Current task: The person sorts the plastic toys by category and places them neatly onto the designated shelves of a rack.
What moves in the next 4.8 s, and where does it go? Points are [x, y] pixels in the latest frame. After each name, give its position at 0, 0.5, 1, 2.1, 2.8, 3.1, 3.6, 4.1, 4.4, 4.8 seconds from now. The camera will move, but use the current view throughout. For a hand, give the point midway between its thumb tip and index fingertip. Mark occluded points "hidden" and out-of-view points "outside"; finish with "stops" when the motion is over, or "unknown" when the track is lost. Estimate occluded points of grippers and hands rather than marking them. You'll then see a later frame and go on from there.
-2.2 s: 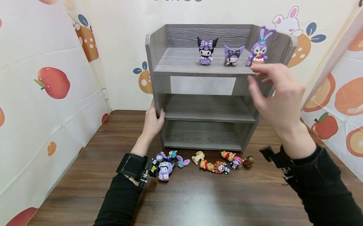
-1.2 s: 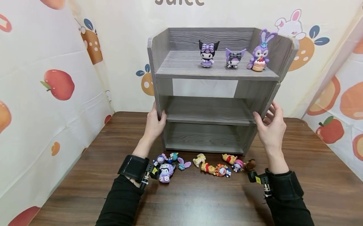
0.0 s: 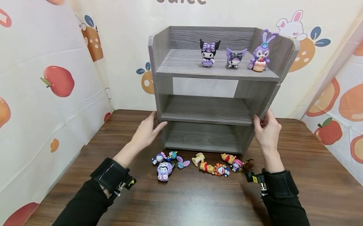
left hand: [160, 117] [164, 154] [167, 167] [164, 169] [164, 170] [169, 162] [188, 166] [185, 166] [185, 168] [184, 170]

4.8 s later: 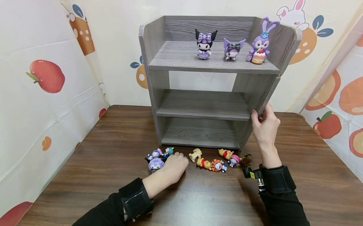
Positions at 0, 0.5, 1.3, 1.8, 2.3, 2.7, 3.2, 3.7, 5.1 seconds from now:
purple bunny-ear piece with blue flower: hidden [185, 175] [183, 176] [178, 165] [160, 154] [157, 156] [157, 156] [160, 155] [156, 160]
left hand: [181, 167] [183, 178] [179, 174] [172, 166] [151, 158] [148, 159] [150, 159] [156, 160] [158, 162]

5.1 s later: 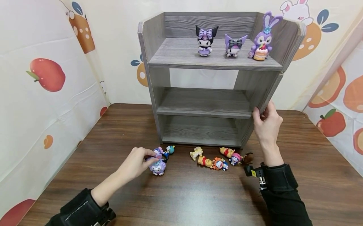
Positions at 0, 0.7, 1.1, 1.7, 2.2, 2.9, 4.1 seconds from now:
large purple hooded Kuromi figure: [158, 168] [158, 168] [158, 168] [158, 169] [159, 169] [164, 163] [172, 45]
purple bunny-ear piece with blue flower: [157, 158] [157, 162] [155, 160] [156, 163] [156, 163] [161, 152] [166, 21]
left hand: [159, 161] [157, 166] [158, 163] [159, 169] [157, 169] [162, 160] [168, 41]

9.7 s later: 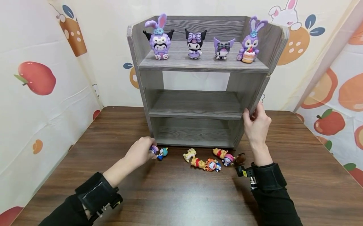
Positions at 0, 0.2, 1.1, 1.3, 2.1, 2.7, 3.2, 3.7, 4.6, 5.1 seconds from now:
small Doraemon figure in purple costume: [154, 150] [157, 143] [166, 105] [164, 103] stops
left hand: [155, 154] [159, 146] [169, 102] [167, 99] [165, 97] [165, 103] [172, 141] [165, 150] [168, 150] [169, 152]

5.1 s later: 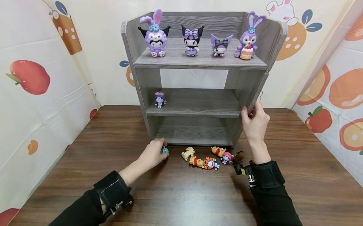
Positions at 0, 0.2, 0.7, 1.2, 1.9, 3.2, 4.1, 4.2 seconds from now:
small Doraemon figure in teal costume: [164, 151] [164, 153] [164, 156] [166, 155] [184, 121] [187, 101] stops
left hand: [167, 151] [167, 153] [166, 156] [168, 155] [186, 121] [189, 97] [170, 97] [162, 99]

